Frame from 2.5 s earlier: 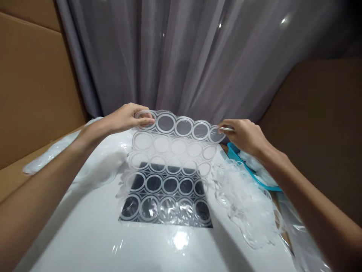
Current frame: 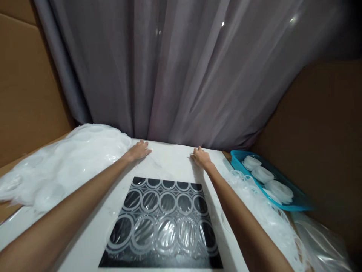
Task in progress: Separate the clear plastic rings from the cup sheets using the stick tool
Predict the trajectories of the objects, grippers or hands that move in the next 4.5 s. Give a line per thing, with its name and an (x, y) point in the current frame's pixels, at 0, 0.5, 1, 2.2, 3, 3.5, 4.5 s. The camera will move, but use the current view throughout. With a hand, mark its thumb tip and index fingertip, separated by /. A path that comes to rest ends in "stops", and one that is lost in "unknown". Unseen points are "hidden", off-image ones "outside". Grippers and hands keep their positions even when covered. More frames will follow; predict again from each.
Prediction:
clear plastic cup sheet with rings: (167, 195) (167, 200) stops
pale stick tool: (195, 155) (246, 207) (260, 260) (238, 239) (262, 213) (212, 222) outside
clear plastic ring: hidden hidden (211, 236) (211, 237) (226, 199) hidden hidden
right hand: (191, 156)/(192, 151) (244, 188)/(218, 195) (229, 249)/(228, 245) (224, 253)/(217, 253) (229, 200)/(225, 194) (198, 236)/(193, 227) (203, 260)/(188, 250)

